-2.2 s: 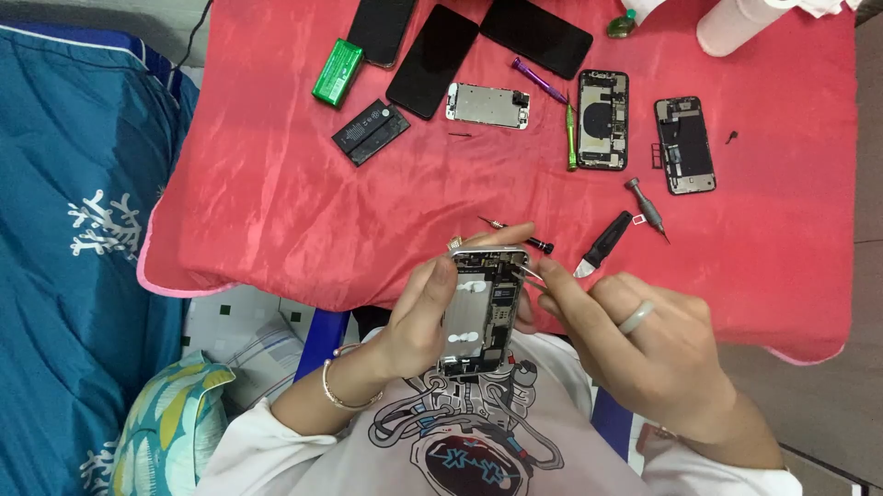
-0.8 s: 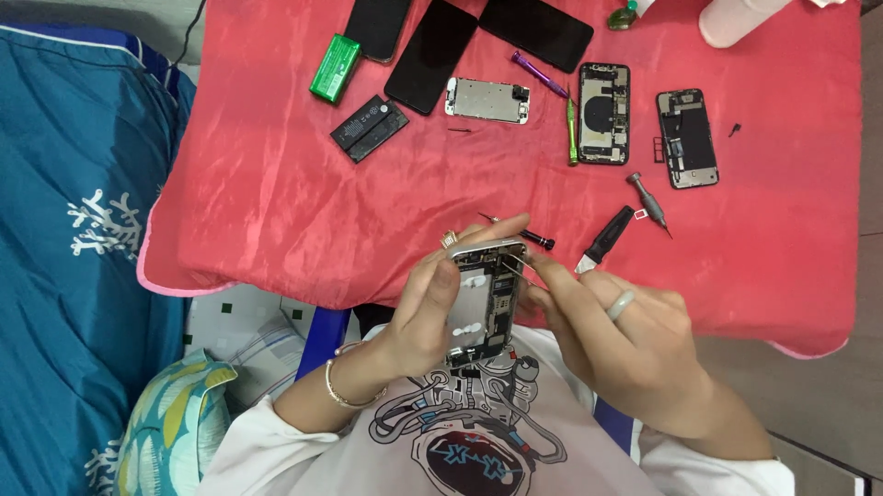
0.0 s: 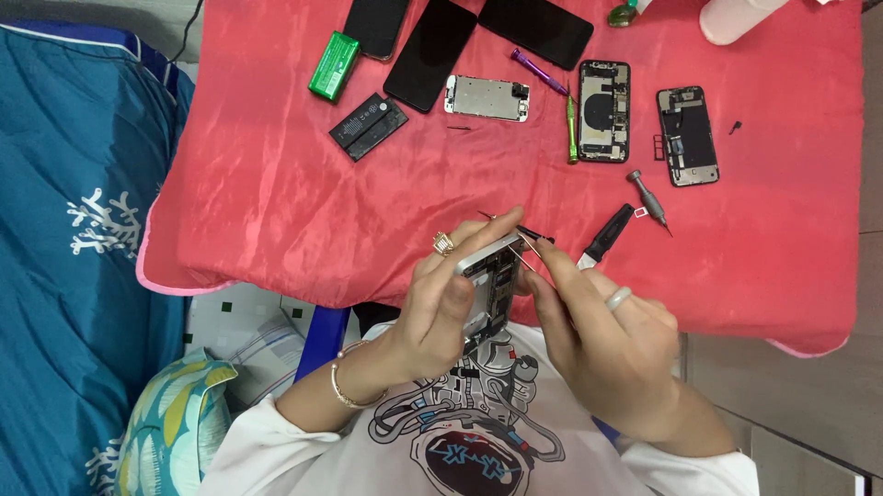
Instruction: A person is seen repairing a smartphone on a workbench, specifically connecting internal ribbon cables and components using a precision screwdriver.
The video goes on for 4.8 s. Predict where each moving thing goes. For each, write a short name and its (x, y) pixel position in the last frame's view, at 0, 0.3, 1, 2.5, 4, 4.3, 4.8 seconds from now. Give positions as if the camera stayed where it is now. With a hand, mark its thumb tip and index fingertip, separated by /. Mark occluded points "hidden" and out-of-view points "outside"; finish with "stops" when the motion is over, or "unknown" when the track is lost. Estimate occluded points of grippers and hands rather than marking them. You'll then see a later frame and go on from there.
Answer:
small open phone chassis with white adhesive strips: (488, 292) (487, 291) (480, 304) (479, 305) (473, 295) (470, 268) (428, 185)
thin metal tweezers: (533, 262) (530, 257) (529, 272) (522, 274) (522, 260) (535, 207) (545, 167)
left hand: (461, 284)/(515, 211) (460, 286)/(511, 210) (448, 263)/(518, 215) (449, 273)/(520, 223) (446, 239)/(517, 208) (438, 213)/(511, 193) (410, 117)/(440, 120)
right hand: (530, 278)/(546, 247) (526, 277)/(546, 239) (536, 285)/(543, 257) (535, 290)/(534, 256) (530, 281)/(537, 243) (566, 251)/(575, 222) (545, 173)/(550, 167)

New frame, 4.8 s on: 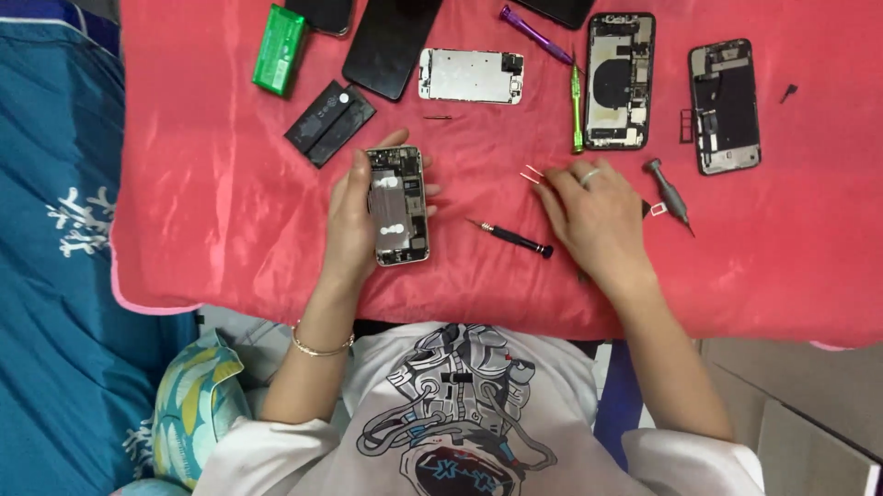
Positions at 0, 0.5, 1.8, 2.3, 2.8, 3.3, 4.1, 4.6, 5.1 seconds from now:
small open phone chassis with white adhesive strips: (399, 205) (428, 176) (463, 178) stops
black precision screwdriver with silver collar: (512, 237) (512, 225) (508, 95) (507, 94) (531, 147) (542, 186) (540, 190) stops
left hand: (356, 149)/(403, 134) (414, 118)/(429, 93) (439, 73)/(444, 67) (437, 64)/(445, 58) (454, 80)/(468, 61) (470, 114)/(481, 104) (473, 118)/(480, 110) (477, 135)/(482, 118) (481, 136)/(485, 124)
right hand: (538, 185)/(545, 176) (511, 220)/(519, 213) (500, 84)/(494, 66) (502, 83)/(497, 70) (526, 137)/(518, 114) (543, 174)/(544, 151) (539, 182)/(544, 156) (542, 181)/(546, 157) (546, 180)/(555, 160)

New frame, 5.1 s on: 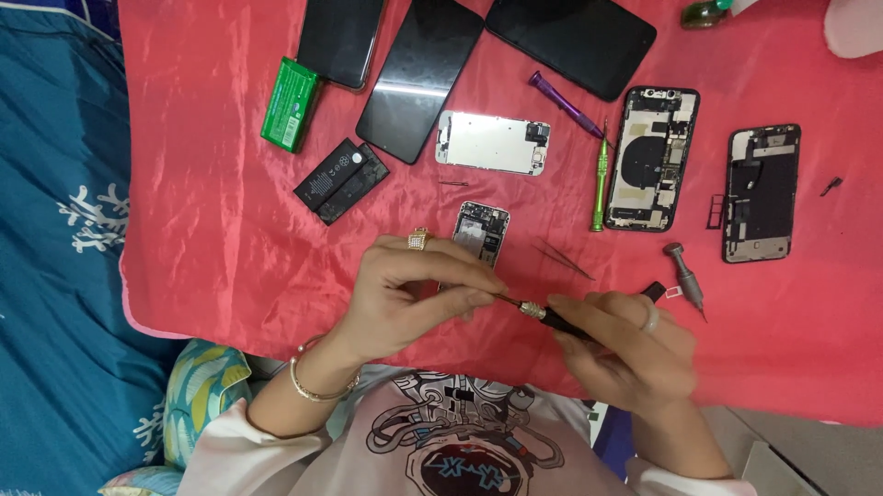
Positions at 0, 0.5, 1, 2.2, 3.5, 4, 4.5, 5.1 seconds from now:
small open phone chassis with white adhesive strips: (473, 249) (473, 249) (473, 249) (473, 282) (500, 293) (500, 292) (501, 292) (478, 280)
black precision screwdriver with silver collar: (555, 320) (559, 318) (567, 304) (557, 279) (557, 301) (559, 304) (559, 305) (564, 281)
left hand: (491, 295)/(497, 285) (499, 299)/(505, 289) (497, 291)/(500, 268) (494, 258)/(492, 232) (494, 272)/(500, 234) (496, 274)/(497, 236) (494, 264)/(501, 230) (485, 259)/(477, 237)
right hand: (556, 320)/(568, 303) (567, 324)/(556, 298) (570, 304)/(558, 288) (548, 282)/(551, 270) (568, 303)/(565, 289) (558, 305)/(562, 287) (564, 306)/(567, 288) (560, 284)/(561, 267)

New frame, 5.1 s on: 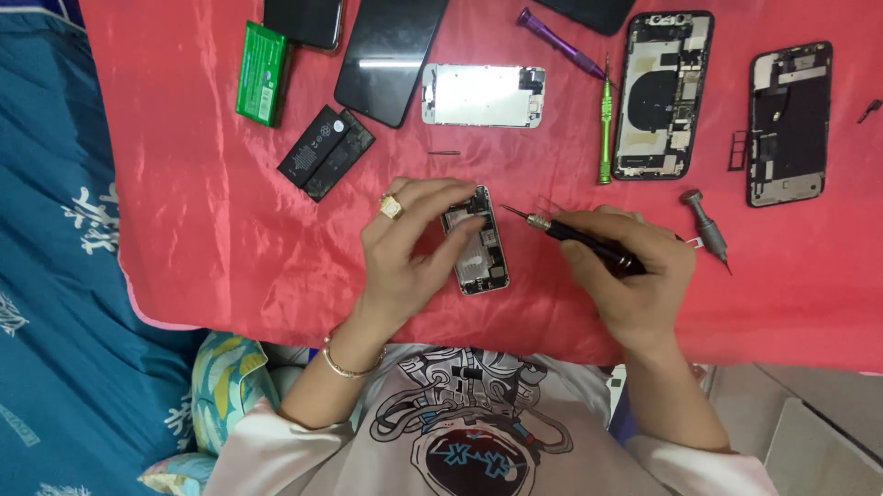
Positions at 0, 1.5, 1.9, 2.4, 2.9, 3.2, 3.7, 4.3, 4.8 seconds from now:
black precision screwdriver with silver collar: (571, 236) (569, 260) (569, 258) (544, 241) (531, 249) (532, 245) (518, 234) stops
left hand: (481, 218)/(469, 192) (486, 240)/(499, 239) (485, 245)/(487, 222) (467, 220)/(448, 197) (447, 210)/(450, 197) (458, 216)/(459, 184) (466, 217)/(467, 188) (469, 221)/(471, 195) (469, 221)/(473, 201)
right hand: (567, 239)/(566, 220) (549, 264)/(557, 238) (559, 256)/(557, 243) (530, 242)/(536, 227) (517, 247)/(522, 235) (515, 239)/(522, 229) (504, 228)/(511, 218) stops

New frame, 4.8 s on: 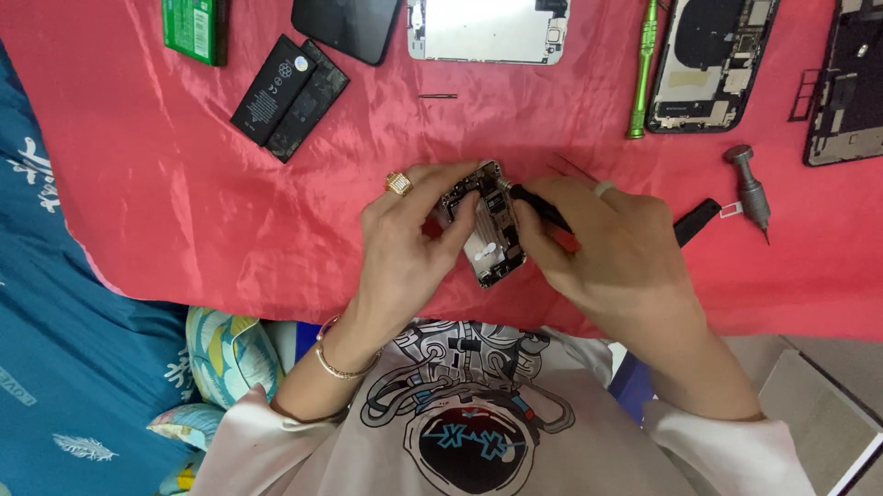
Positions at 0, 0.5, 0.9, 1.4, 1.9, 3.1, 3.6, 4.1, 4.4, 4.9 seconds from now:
black precision screwdriver with silver collar: (535, 205) (544, 202) (549, 202) (545, 210) (536, 218) (553, 221) (549, 221) (541, 224) (540, 221) (536, 239)
left hand: (475, 193)/(480, 167) (477, 196)/(482, 170) (478, 198)/(484, 170) (481, 200)/(484, 168) (481, 203)/(487, 174) (485, 208)/(490, 180) stops
right hand: (522, 210)/(529, 192) (531, 202)/(530, 191) (534, 199)/(536, 200) (533, 206)/(533, 192) (522, 220)/(537, 204) (545, 221)/(546, 209) (539, 219)/(544, 213) (533, 227)/(543, 211) (533, 225)/(546, 209) (530, 238)/(544, 227)

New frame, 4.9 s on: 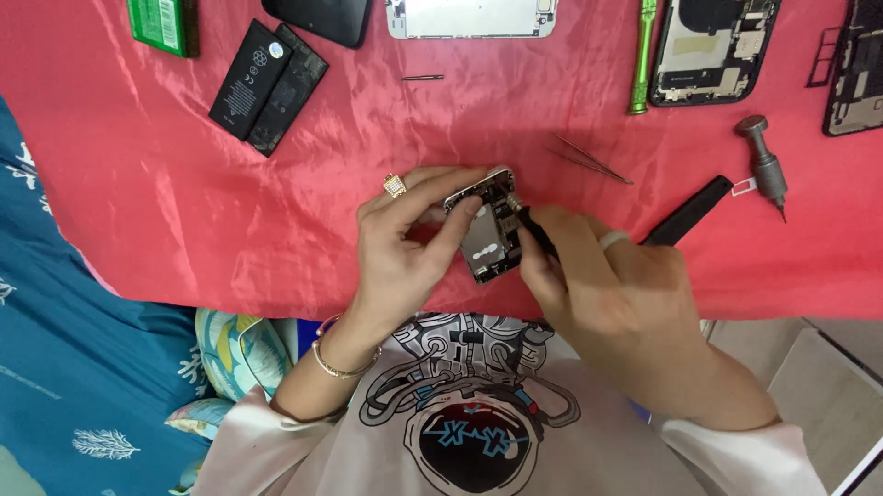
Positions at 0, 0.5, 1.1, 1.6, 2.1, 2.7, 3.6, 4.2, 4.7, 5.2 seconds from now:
small open phone chassis with white adhesive strips: (487, 225) (489, 224) (508, 247) (509, 458) outside (513, 483) outside outside (490, 459) (496, 455)
black precision screwdriver with silver collar: (533, 230) (527, 240) (565, 280) (634, 409) outside outside outside outside (565, 445) (580, 451)
left hand: (477, 199)/(482, 174) (478, 205)/(478, 180) (500, 228)/(493, 180) (503, 424)/(494, 404) outside (508, 450)/(509, 455) (516, 494)/(500, 492) (514, 484)/(498, 493) (490, 437)/(488, 460) (504, 434)/(511, 468)
right hand: (526, 229)/(540, 217) (514, 248)/(544, 232) (559, 283)/(578, 265) (615, 422)/(671, 402) outside (564, 494)/outside outside outside (550, 429)/(573, 435) (560, 434)/(561, 435)

